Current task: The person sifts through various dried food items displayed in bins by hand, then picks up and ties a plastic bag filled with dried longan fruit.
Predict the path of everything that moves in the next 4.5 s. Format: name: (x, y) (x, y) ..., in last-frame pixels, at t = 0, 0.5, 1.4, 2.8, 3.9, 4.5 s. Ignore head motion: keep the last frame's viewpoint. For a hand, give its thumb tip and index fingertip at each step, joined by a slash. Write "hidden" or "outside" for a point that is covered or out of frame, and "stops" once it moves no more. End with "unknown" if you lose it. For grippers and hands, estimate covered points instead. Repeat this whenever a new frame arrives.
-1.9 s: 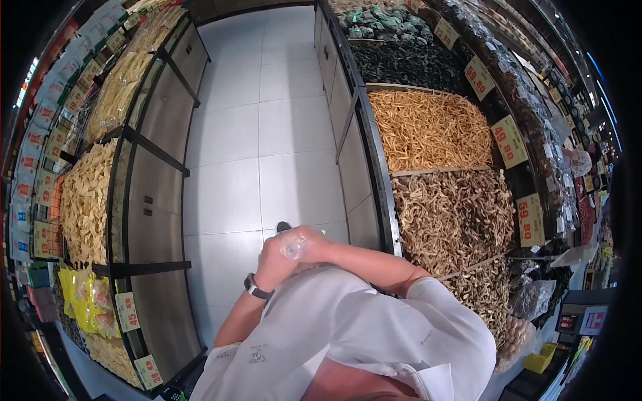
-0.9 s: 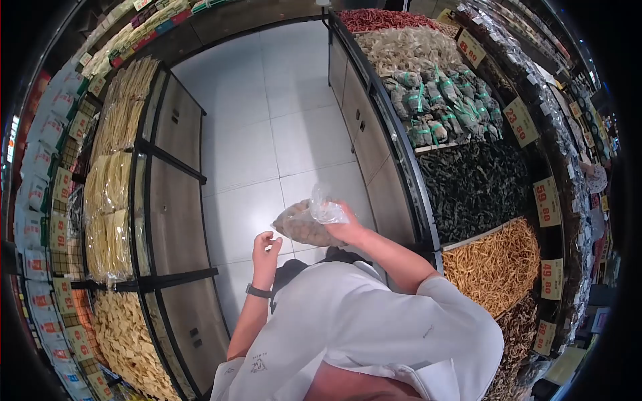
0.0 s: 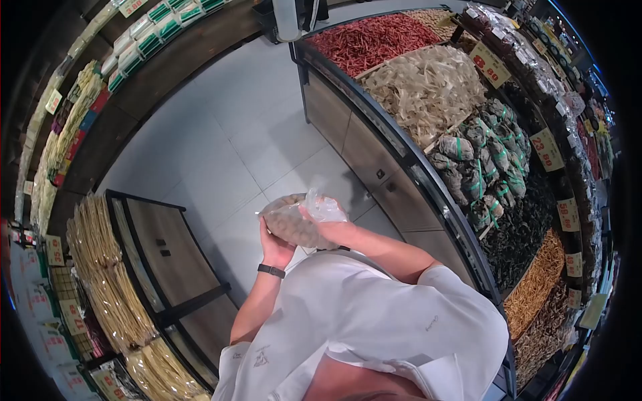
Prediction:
clear plastic bag of dried longans: (299, 221) (245, 114) (240, 42) outside outside outside
left hand: (261, 217)/(284, 208) (219, 115)/(237, 112) (230, 32)/(243, 37) outside outside outside
right hand: (302, 211)/(303, 211) (244, 100)/(246, 98) (244, 43)/(245, 39) outside outside outside

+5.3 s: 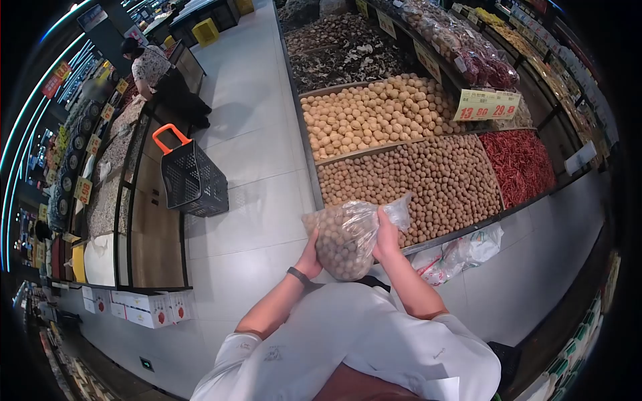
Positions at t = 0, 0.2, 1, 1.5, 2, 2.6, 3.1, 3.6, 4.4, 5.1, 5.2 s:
clear plastic bag of dried longans: (348, 238) (345, 229) (337, 210) (349, 177) (352, 168) (359, 168) (363, 165) (366, 171) (371, 176) (367, 180) (367, 180)
left hand: (316, 227)/(334, 229) (318, 213)/(336, 219) (322, 184)/(335, 196) (342, 151)/(349, 163) (351, 141)/(357, 155) (354, 136)/(360, 145) (360, 130)/(362, 136) (365, 133)/(367, 139) (379, 143)/(377, 150) (368, 143)/(373, 146) (366, 144)/(373, 144)
right hand: (381, 210)/(371, 209) (383, 209)/(373, 207) (379, 209)/(375, 207) (386, 185)/(382, 183) (384, 184)/(382, 180) (384, 193)/(383, 191) (378, 200)/(378, 198) (376, 211)/(377, 212) (374, 218)/(375, 219) (371, 219)/(378, 225) (370, 220)/(379, 227)

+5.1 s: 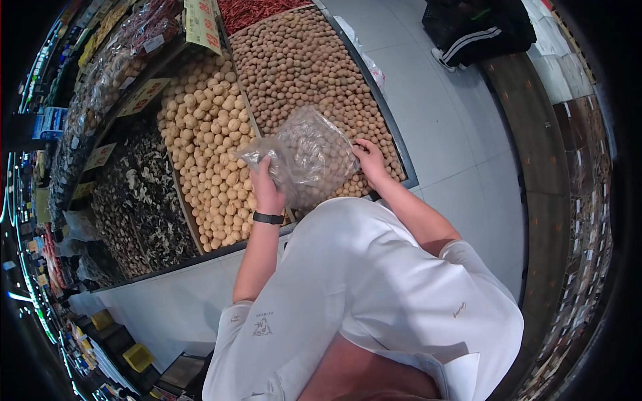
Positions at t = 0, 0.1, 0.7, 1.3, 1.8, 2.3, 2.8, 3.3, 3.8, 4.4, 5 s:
clear plastic bag of dried longans: (309, 156) (309, 156) (309, 155) (304, 160) (306, 159) (305, 151) (310, 145) (311, 147) (312, 149) (314, 146) (297, 143)
left hand: (266, 158)/(265, 152) (267, 161)/(264, 153) (298, 176)/(292, 162) (294, 192)/(285, 176) (281, 186)/(274, 180) (271, 179)/(271, 177) (276, 171)/(277, 171) (282, 189)/(274, 183) (292, 186)/(276, 171) (294, 152)/(279, 136) (260, 137)/(264, 129)
right hand: (353, 147)/(355, 139) (353, 149)/(357, 138) (337, 153)/(340, 134) (300, 152)/(300, 147) (286, 113)/(284, 112) (281, 90)/(281, 90) (290, 80)/(294, 82) (293, 79)/(296, 81) (287, 81)/(285, 88) (257, 166)/(262, 169) (333, 186)/(321, 146)

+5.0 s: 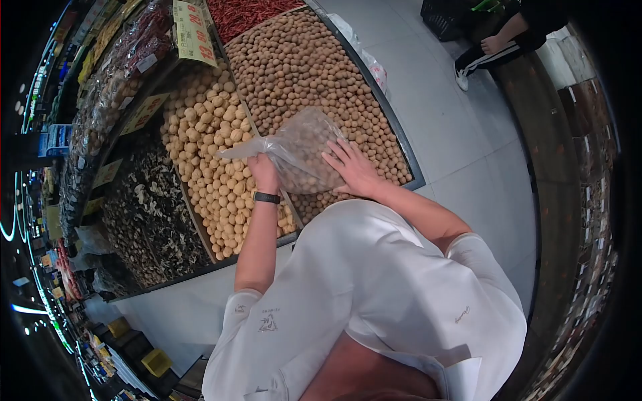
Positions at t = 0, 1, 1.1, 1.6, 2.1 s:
clear plastic bag of dried longans: (300, 150) (275, 137) (280, 139) (278, 145) (285, 156)
left hand: (262, 147)/(265, 139) (240, 126)/(246, 118) (250, 125)/(257, 116) (252, 120)/(258, 114) (273, 133)/(281, 129)
right hand: (339, 191)/(324, 153) (322, 176)/(316, 139) (323, 176)/(317, 139) (328, 176)/(323, 140) (332, 179)/(326, 143)

